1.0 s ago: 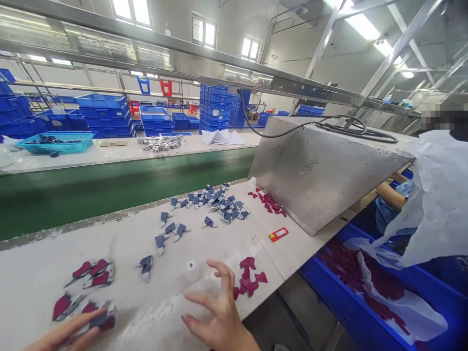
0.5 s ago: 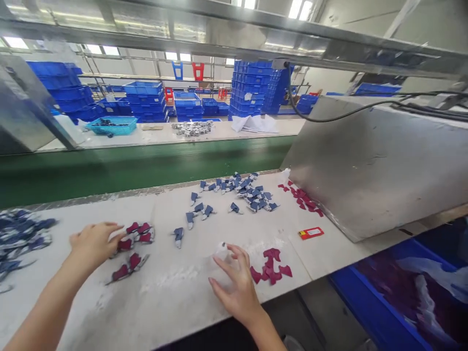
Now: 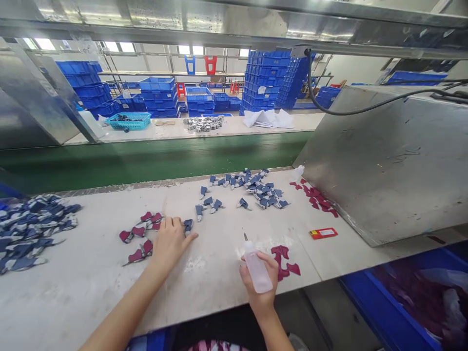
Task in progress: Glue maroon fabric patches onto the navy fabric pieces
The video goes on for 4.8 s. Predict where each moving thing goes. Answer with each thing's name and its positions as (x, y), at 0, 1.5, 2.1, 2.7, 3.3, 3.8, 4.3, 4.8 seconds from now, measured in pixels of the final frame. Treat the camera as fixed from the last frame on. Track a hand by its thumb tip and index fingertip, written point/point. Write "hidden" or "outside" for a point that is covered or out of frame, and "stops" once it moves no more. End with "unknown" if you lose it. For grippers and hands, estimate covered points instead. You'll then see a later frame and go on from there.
translucent glue bottle: (257, 269) (250, 273) (253, 274) (247, 277) (242, 272) (244, 273) (262, 277) (235, 239)
navy fabric piece: (187, 225) (219, 255) stops
left hand: (193, 231)/(183, 221) (213, 260)/(220, 256) (214, 259)/(220, 256) (215, 260)/(220, 256) (216, 261)/(221, 256) (215, 261)/(221, 257) stops
right hand: (242, 266)/(253, 256) (240, 266)/(243, 262) (245, 265)/(248, 265) (242, 270)/(245, 269) (238, 265)/(240, 265) (241, 266)/(242, 274) (256, 268)/(258, 270) (227, 243)/(235, 228)

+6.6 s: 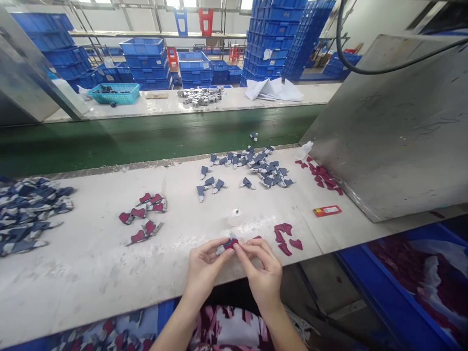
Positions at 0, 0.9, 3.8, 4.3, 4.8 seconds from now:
navy fabric piece: (228, 244) (228, 249) (225, 258) (216, 242) (191, 251)
maroon fabric patch: (230, 246) (229, 253) (225, 255) (219, 247) (192, 249)
left hand: (236, 250)/(230, 240) (240, 255)/(236, 246) (214, 246)/(218, 246) (215, 246)/(218, 236) (152, 144)/(151, 144)
right hand: (237, 247)/(235, 248) (240, 250)/(236, 244) (220, 259)/(218, 243) (224, 248)/(217, 235) (191, 252)/(185, 241)

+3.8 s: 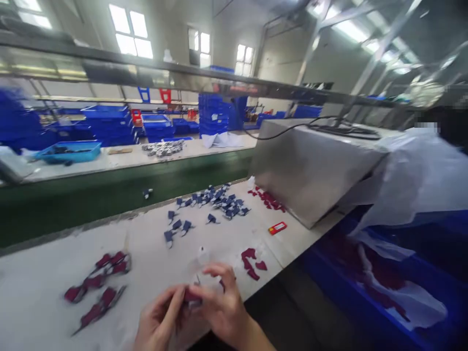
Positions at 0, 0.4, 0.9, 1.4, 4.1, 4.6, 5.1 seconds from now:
translucent glue bottle: (203, 261) (203, 261) (203, 261) (203, 261) hidden hidden (231, 285)
navy fabric piece: (192, 297) (184, 283) (162, 311) (151, 307) stops
navy fabric piece: (148, 194) (148, 194) (148, 194) (128, 192) hidden hidden hidden
maroon fabric patch: (192, 294) (186, 288) (163, 308) (151, 305) stops
left hand: (183, 291)/(189, 293) (185, 291)/(189, 281) (118, 200)/(116, 200) (131, 199)/(126, 197) unknown
right hand: (192, 306)/(188, 288) (193, 291)/(187, 279) (163, 315)/(155, 303) (185, 292)/(178, 286) unknown

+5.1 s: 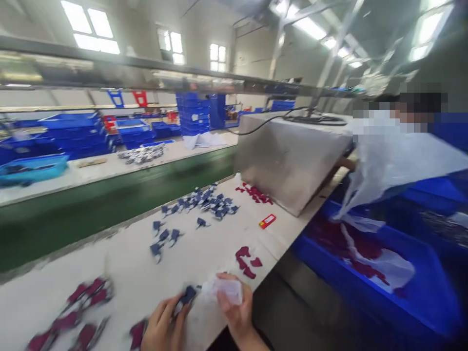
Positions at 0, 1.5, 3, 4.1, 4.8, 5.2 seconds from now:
translucent glue bottle: (224, 291) (221, 289) (213, 294) (211, 256) stops
maroon fabric patch: (221, 291) (221, 291) (221, 291) (221, 291) (228, 302) (208, 306)
right hand: (216, 289)/(215, 278) (213, 285)/(212, 283) (206, 292)/(204, 291) (205, 264)/(216, 245) (237, 315)/(224, 305) (212, 304)/(205, 303)

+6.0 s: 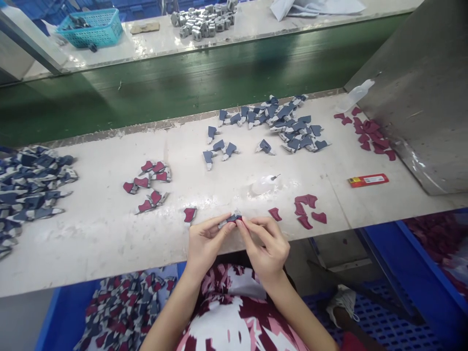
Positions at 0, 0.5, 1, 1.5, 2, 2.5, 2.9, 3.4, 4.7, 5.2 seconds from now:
translucent glue bottle: (264, 185) (264, 185) (264, 185) (264, 185) (264, 185) (264, 185) (264, 185) (264, 185) (272, 225) (276, 227)
navy fabric piece: (233, 219) (236, 225) (237, 223) (233, 220) (232, 220) (233, 224) (230, 222) hidden (166, 204) (166, 204)
navy fabric piece: (208, 158) (208, 158) (208, 158) (208, 158) (208, 158) (208, 158) (208, 158) (208, 158) (233, 212) (234, 213)
maroon fabric patch: (235, 222) (239, 229) (239, 227) (236, 224) (234, 219) (234, 223) (230, 220) hidden (166, 204) (166, 204)
left hand: (237, 225)/(233, 213) (241, 231)/(237, 220) (243, 231)/(237, 220) (236, 228)/(232, 216) (229, 226)/(227, 212) (232, 226)/(236, 221) (225, 222)/(228, 218) (200, 178)/(190, 166) (228, 215)/(232, 211) (227, 215)/(232, 211)
right hand: (242, 223)/(238, 221) (242, 226)/(238, 223) (243, 221)/(236, 218) (236, 223)/(231, 215) (237, 223)/(235, 209) (242, 222)/(226, 225) (236, 225)/(233, 226) (238, 208)/(244, 190) (262, 219)/(264, 215) (266, 219)/(267, 216)

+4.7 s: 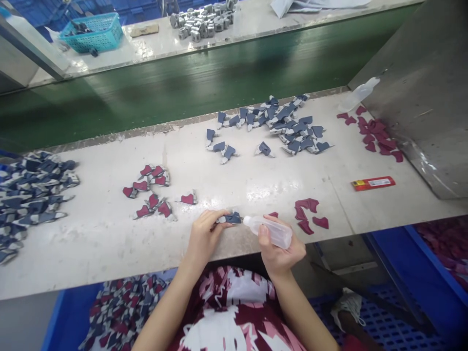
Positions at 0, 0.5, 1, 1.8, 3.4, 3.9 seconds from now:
translucent glue bottle: (271, 231) (275, 232) (278, 236) (264, 231) (249, 198) hidden
right hand: (260, 225)/(263, 220) (265, 224)/(266, 221) (267, 228)/(269, 225) (254, 226)/(257, 220) (241, 199)/(249, 181) unknown

